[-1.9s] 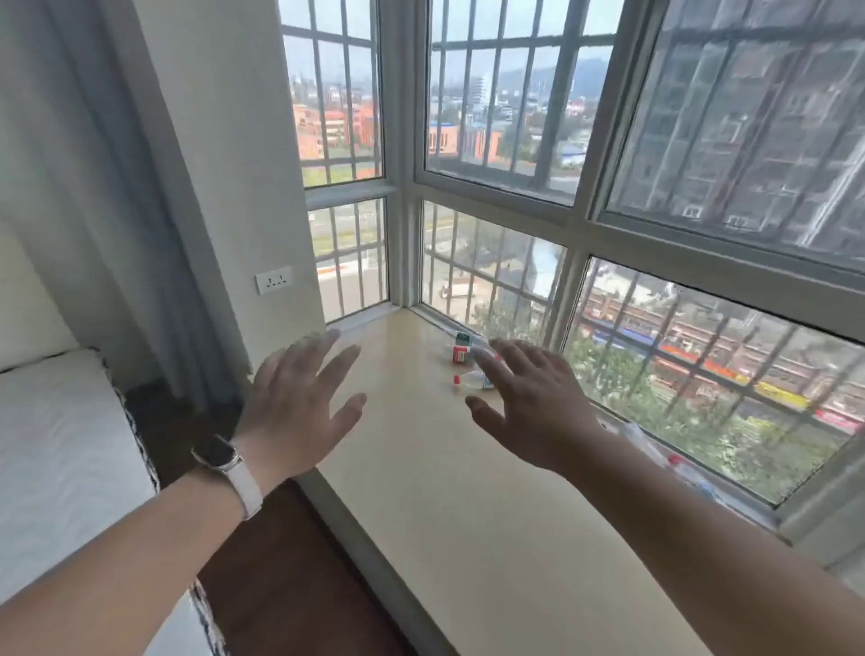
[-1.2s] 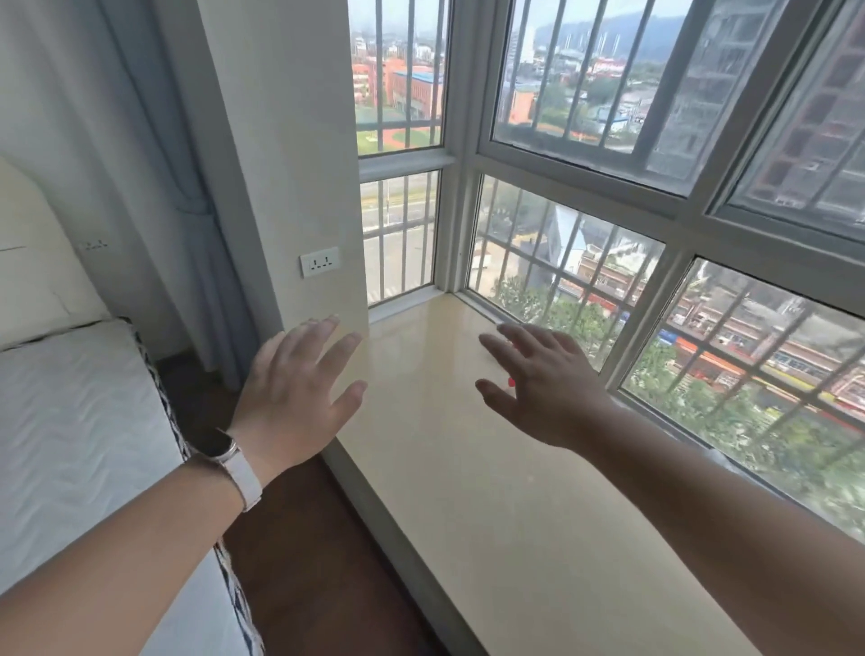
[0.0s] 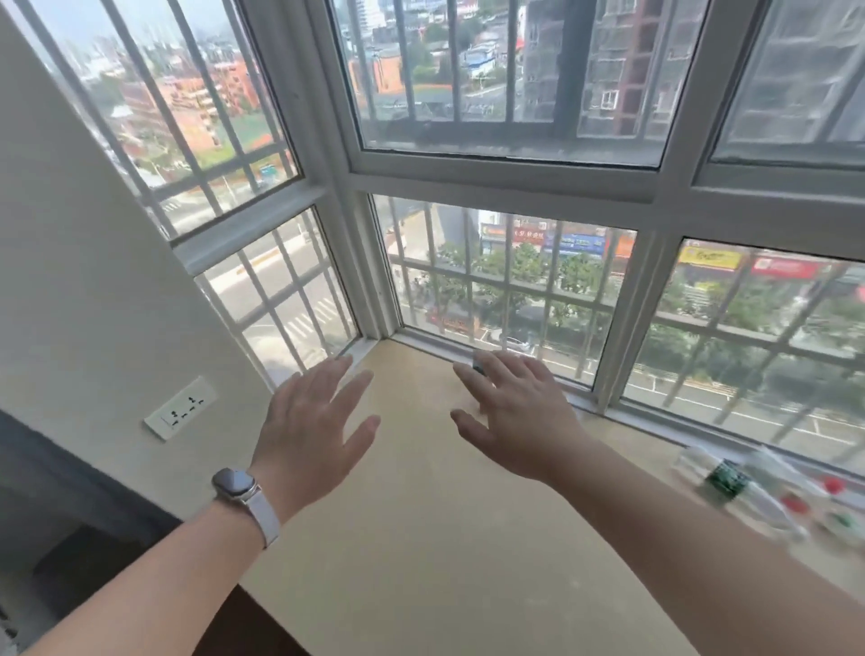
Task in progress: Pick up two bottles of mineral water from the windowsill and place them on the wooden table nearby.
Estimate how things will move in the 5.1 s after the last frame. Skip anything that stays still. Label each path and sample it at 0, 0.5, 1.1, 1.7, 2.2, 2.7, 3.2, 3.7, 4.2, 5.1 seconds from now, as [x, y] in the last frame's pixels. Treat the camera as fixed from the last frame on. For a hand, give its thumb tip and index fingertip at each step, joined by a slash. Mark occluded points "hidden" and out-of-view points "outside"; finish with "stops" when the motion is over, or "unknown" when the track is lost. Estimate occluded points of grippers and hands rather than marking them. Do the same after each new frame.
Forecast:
red-capped water bottle: [494, 394] [494, 394] [494, 394] [494, 394] [494, 394] [503, 395] [493, 395] [479, 385] [468, 372] [405, 385]
red-capped water bottle: [538, 430] [538, 430] [538, 430] [538, 430] [538, 430] [539, 435] [539, 449] [533, 446] [534, 446] [451, 484]
left hand: [372, 419]/[360, 385] [335, 363]/[343, 339] [366, 363]/[382, 343] [467, 380]/[477, 361] [495, 399]/[495, 381] [501, 404]/[500, 382] [491, 406]/[490, 382] [475, 399]/[477, 375] [466, 402]/[464, 374] [389, 426]/[407, 389]
right hand: [458, 411]/[464, 373] [409, 390]/[433, 363] [417, 388]/[450, 369] [519, 405]/[537, 391] [538, 442]/[544, 413] [542, 448]/[543, 422] [529, 457]/[545, 447] [516, 454]/[534, 455] [510, 452]/[536, 452] [432, 479]/[467, 488]

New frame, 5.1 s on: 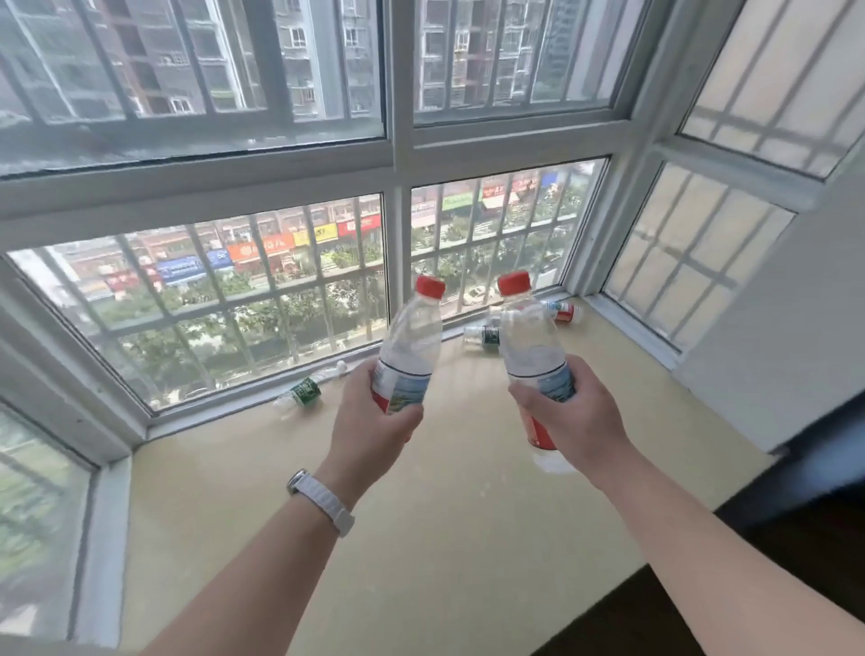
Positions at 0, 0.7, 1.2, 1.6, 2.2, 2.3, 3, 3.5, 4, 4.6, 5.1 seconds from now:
red-capped water bottle: [404, 368] [546, 397] [852, 430] outside outside outside outside outside outside outside outside
red-capped water bottle: [537, 373] [714, 435] outside outside outside outside outside outside outside outside outside
left hand: [418, 411]/[402, 372] [568, 447]/[550, 405] outside outside outside outside outside outside outside outside outside
right hand: [515, 389]/[535, 373] [684, 442]/[705, 426] outside outside outside outside outside outside outside outside outside

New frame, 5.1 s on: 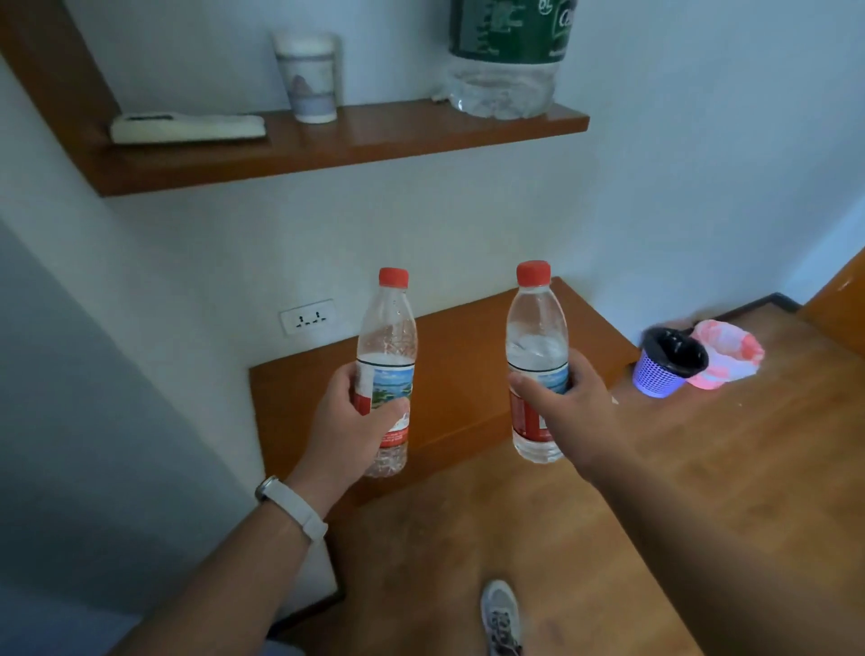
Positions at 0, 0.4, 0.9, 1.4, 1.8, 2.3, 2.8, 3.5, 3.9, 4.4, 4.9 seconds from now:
red-capped water bottle: [387, 373] [426, 311] [435, 310] [422, 297] [393, 287] [375, 290] [377, 295] [384, 301] stops
red-capped water bottle: [538, 365] [535, 297] [544, 294] [516, 281] [464, 270] [432, 272] [424, 294] [419, 299] stops
left hand: [402, 396]/[378, 364] [443, 328]/[419, 304] [452, 319]/[432, 307] [441, 308]/[416, 296] [411, 304]/[389, 288] [392, 304]/[370, 294] [396, 309]/[373, 297] [402, 314]/[376, 298] [406, 317]/[378, 304] [387, 311]/[369, 297] [397, 296]/[382, 284]
right hand: [513, 372]/[535, 352] [528, 296]/[538, 282] [542, 288]/[551, 278] [511, 274]/[517, 267] [456, 264]/[462, 258] [421, 270]/[429, 260] [413, 295]/[421, 284] [411, 302]/[417, 288] [409, 303]/[416, 284] [432, 291]/[432, 284] [442, 271]/[435, 259]

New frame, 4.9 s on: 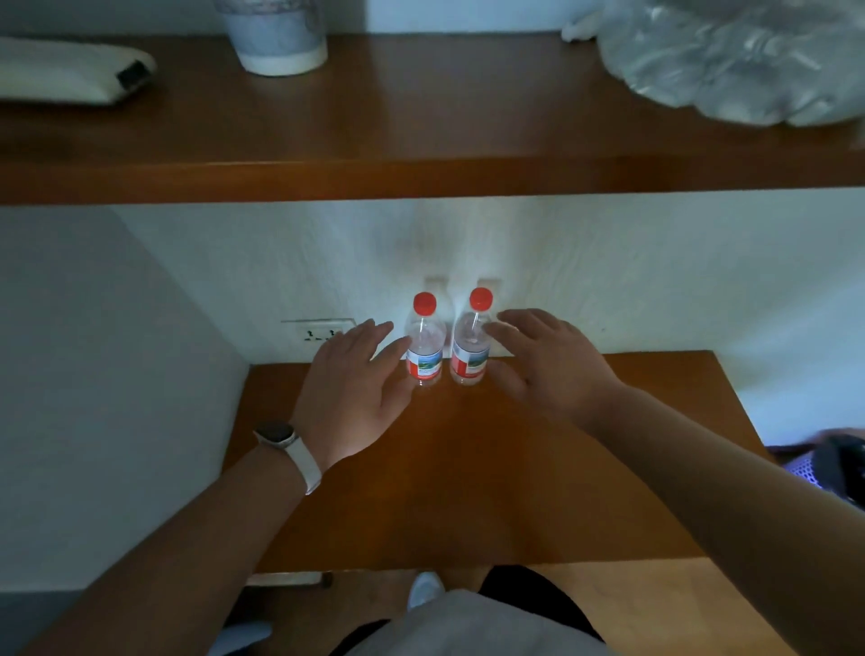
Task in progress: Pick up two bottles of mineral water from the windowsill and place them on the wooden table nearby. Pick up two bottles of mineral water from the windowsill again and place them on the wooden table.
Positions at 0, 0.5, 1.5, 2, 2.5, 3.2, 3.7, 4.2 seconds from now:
left hand: [407, 381]/[397, 346] [476, 396]/[452, 355] outside unknown
right hand: [494, 361]/[493, 328] [558, 380]/[540, 339] outside unknown

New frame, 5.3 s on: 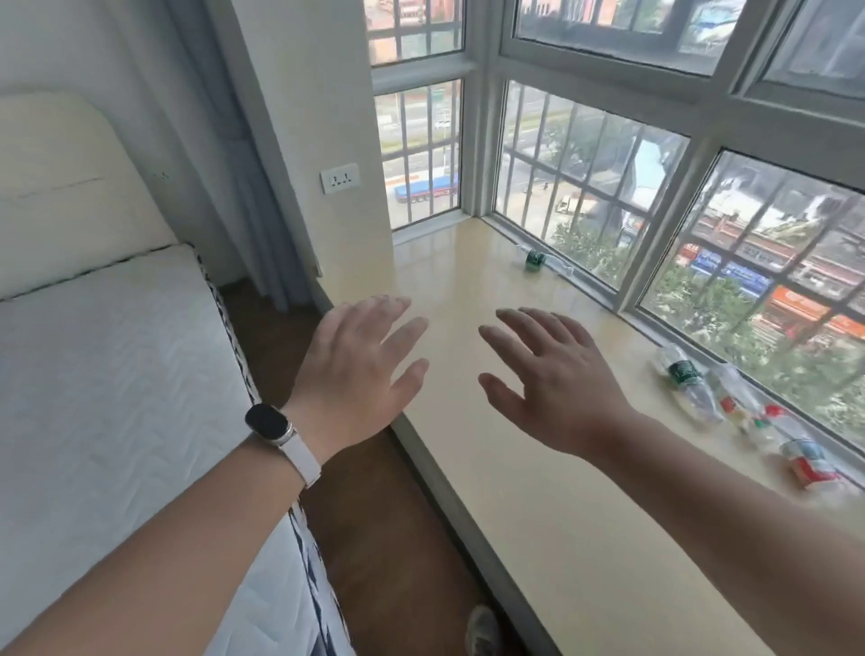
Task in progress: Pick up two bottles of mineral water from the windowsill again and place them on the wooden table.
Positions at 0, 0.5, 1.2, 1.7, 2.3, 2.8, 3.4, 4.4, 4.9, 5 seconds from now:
white-capped water bottle with green label: [688, 381] [688, 381] [688, 381] [688, 381] [688, 381] [688, 381] [688, 381] [704, 387] [753, 368] [765, 360]
red-capped water bottle: [804, 457] [804, 457] [804, 457] [804, 457] [804, 457] [804, 457] [804, 457] [803, 441] [832, 431] [844, 427]
left hand: [415, 360]/[412, 325] [525, 258]/[519, 235] [565, 221]/[574, 207] [589, 234]/[602, 230] [704, 303]/[716, 299] [710, 369]/[719, 365] [684, 388]/[709, 379] [696, 399]/[714, 383] [743, 387]/[763, 366] [754, 381]/[772, 360]
right hand: [489, 374]/[494, 331] [585, 267]/[589, 240] [609, 240]/[632, 231] [636, 257]/[667, 256] [748, 335]/[772, 337] [766, 409]/[784, 410] [785, 451]/[818, 440] [783, 451]/[829, 447] [799, 435]/outside [804, 431]/outside

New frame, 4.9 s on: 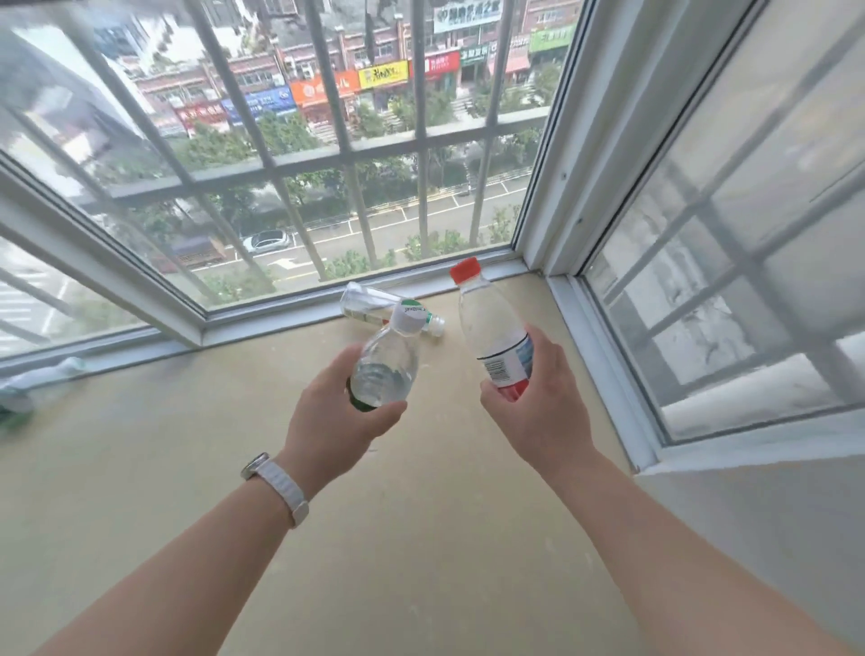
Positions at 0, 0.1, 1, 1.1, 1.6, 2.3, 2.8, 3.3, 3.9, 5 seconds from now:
right hand: [487, 383]/[527, 326] [496, 399]/[543, 337] unknown

